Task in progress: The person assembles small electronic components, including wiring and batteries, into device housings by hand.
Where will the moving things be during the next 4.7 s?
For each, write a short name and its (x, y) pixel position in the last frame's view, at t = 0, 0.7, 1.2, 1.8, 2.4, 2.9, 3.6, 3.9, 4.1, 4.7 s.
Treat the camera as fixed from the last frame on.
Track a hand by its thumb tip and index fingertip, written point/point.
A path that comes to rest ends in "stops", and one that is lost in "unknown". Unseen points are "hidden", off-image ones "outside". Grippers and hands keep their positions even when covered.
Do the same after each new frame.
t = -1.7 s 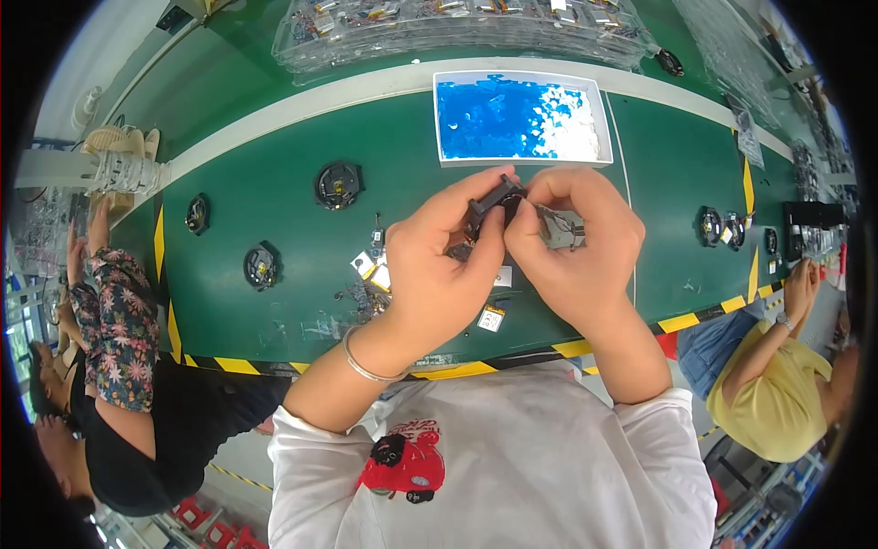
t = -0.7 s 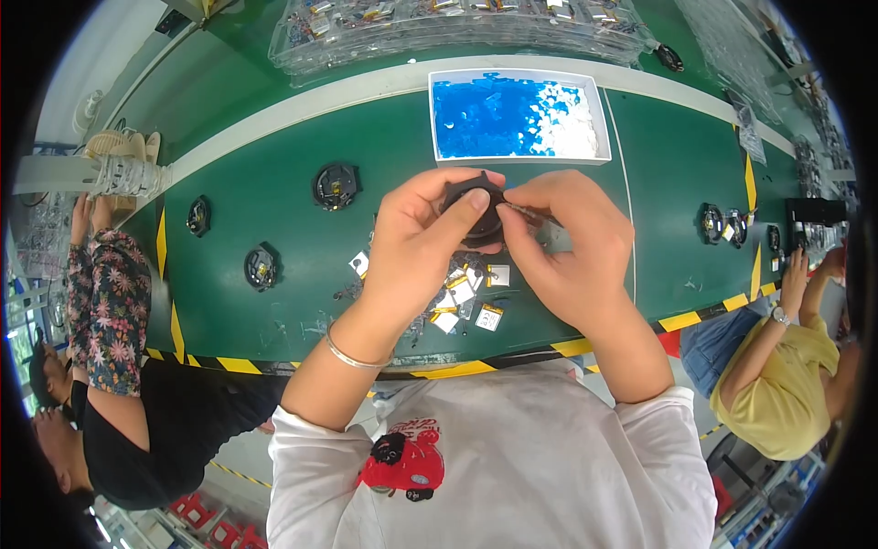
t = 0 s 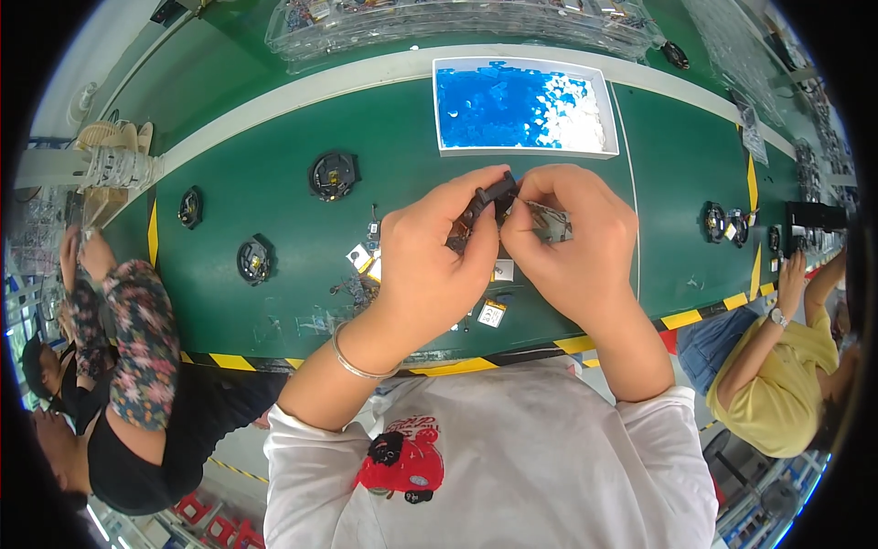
black round watch housing: (487, 206) (466, 202) (463, 213) (472, 245) (476, 244) (477, 243) (466, 244) (485, 224) stops
circuit board with wired battery: (547, 222) (529, 217) (533, 207) (505, 190) (480, 190) (483, 189) (459, 183) (506, 185) (503, 180) (497, 182)
left hand: (487, 208)/(499, 172) (482, 191)/(492, 179) (473, 198)/(485, 189) (497, 214)/(492, 225) (494, 210)/(502, 198) (493, 204)/(495, 199) (476, 198)/(482, 191) (481, 215)/(497, 174) (485, 225)/(501, 183) (489, 222)/(498, 179)
right hand: (524, 206)/(528, 191) (511, 206)/(512, 193) (517, 216)/(513, 194) (535, 199)/(517, 178) (528, 208)/(526, 197) (539, 195)/(540, 186) (510, 223)/(511, 205) (522, 221)/(525, 203) (517, 215)/(519, 201) (513, 213)/(509, 204)

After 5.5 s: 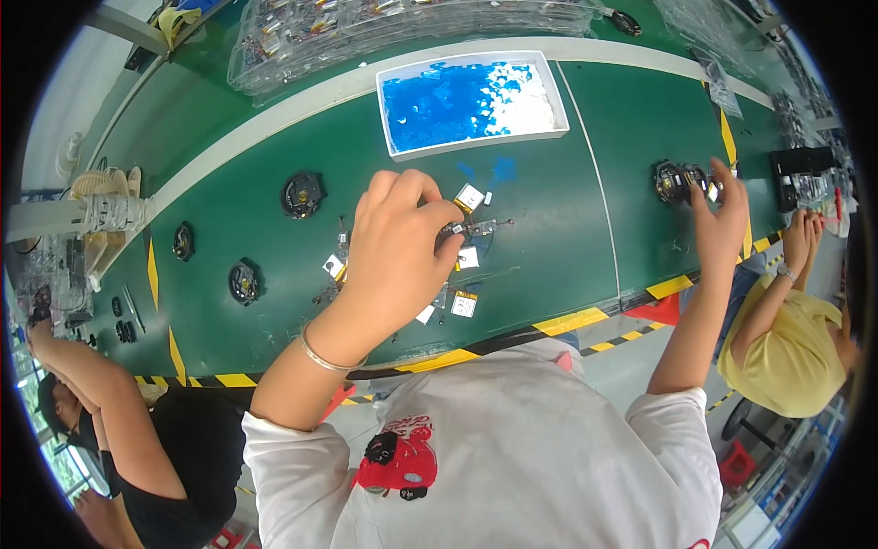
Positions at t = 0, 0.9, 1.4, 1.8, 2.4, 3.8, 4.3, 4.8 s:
black round watch housing: (303, 195) (303, 195) (303, 195) (303, 195) (300, 196) (436, 204) (434, 208) (412, 211)
circuit board with wired battery: (473, 224) (417, 231) (416, 242) (461, 209) (467, 185) (491, 208) (491, 212) (477, 228)
left hand: (454, 241)/(451, 222) (443, 218)/(441, 200) (443, 226)/(448, 214) (434, 212)/(449, 205) (309, 196)/(286, 175) (439, 202)/(443, 169) (440, 206)/(443, 171) (425, 200)/(435, 182)
right hand: (698, 181)/(704, 165) (457, 190)/(449, 180) (467, 202)/(460, 187) (554, 114)/(544, 95) (487, 187)/(482, 170) (475, 199)/(482, 192) (473, 202)/(479, 197) (456, 216)/(460, 208)

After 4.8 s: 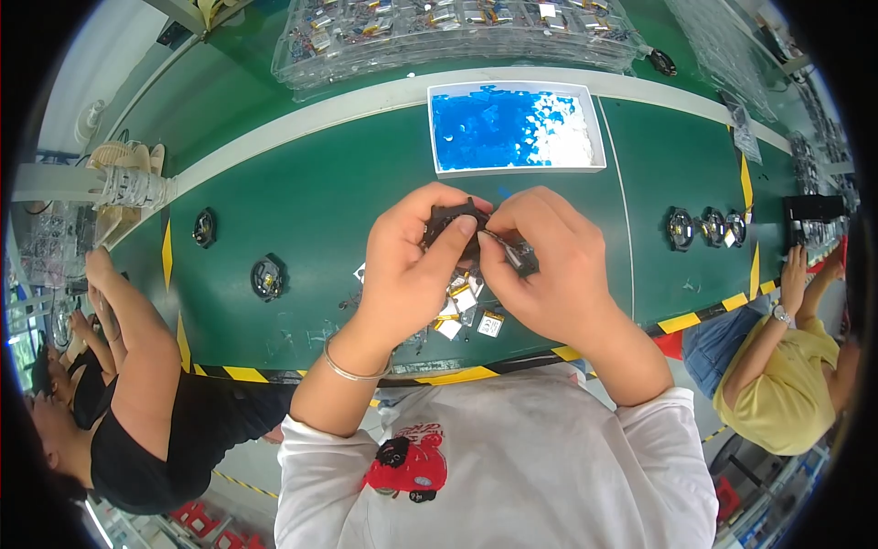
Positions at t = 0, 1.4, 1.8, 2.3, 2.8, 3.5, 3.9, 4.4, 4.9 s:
circuit board with wired battery: (516, 254) (525, 236) (516, 236) (522, 237) (529, 233) (503, 206) (501, 214) (523, 239) (518, 243)
left hand: (468, 221)/(479, 204) (477, 229)/(488, 201) (473, 219)/(484, 198) (478, 225)/(492, 198) (478, 230)/(491, 197) (454, 207)/(470, 197) (458, 214)/(477, 206) (475, 229)/(487, 193) (473, 234)/(487, 191)
right hand: (496, 239)/(504, 233) (505, 222)/(508, 213) (495, 229)/(500, 219) (501, 232)/(504, 221) (505, 230)/(511, 217) (498, 228)/(497, 204) (500, 234)/(495, 212) (505, 220)/(506, 210) (507, 221)/(506, 216)

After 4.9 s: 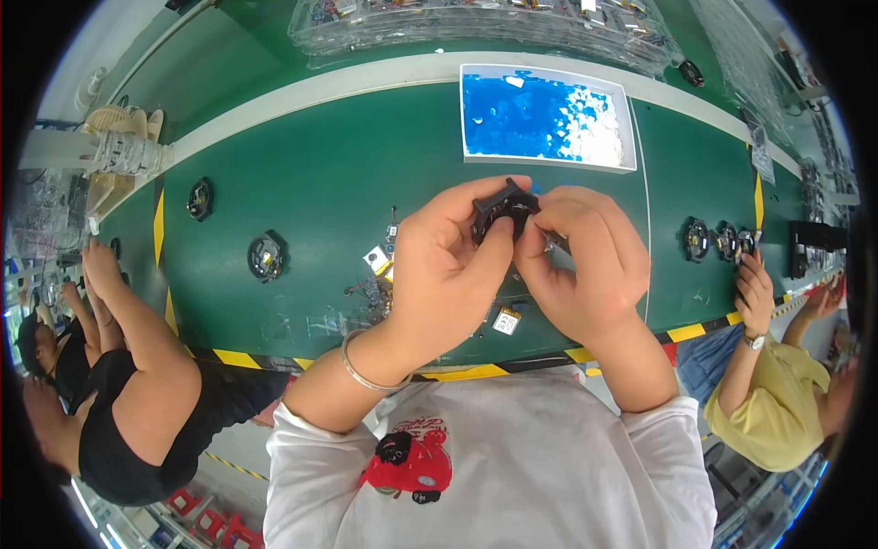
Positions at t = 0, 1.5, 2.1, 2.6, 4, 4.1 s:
black round watch housing: (503, 213) (476, 224) (474, 245) (472, 254) (513, 267) (513, 267)
circuit board with wired battery: (553, 240) (530, 202) (493, 186) (484, 200) (545, 216) (544, 217)
left hand: (504, 226)/(524, 182) (486, 205)/(503, 198) (504, 207)/(512, 214) (497, 220)/(502, 216) (520, 258)/(531, 228) (521, 259)/(531, 229)
right hand: (541, 216)/(546, 212) (561, 212)/(552, 191) (528, 217)/(536, 210) (527, 240)/(526, 235) (543, 258)/(550, 251) (543, 258)/(551, 251)

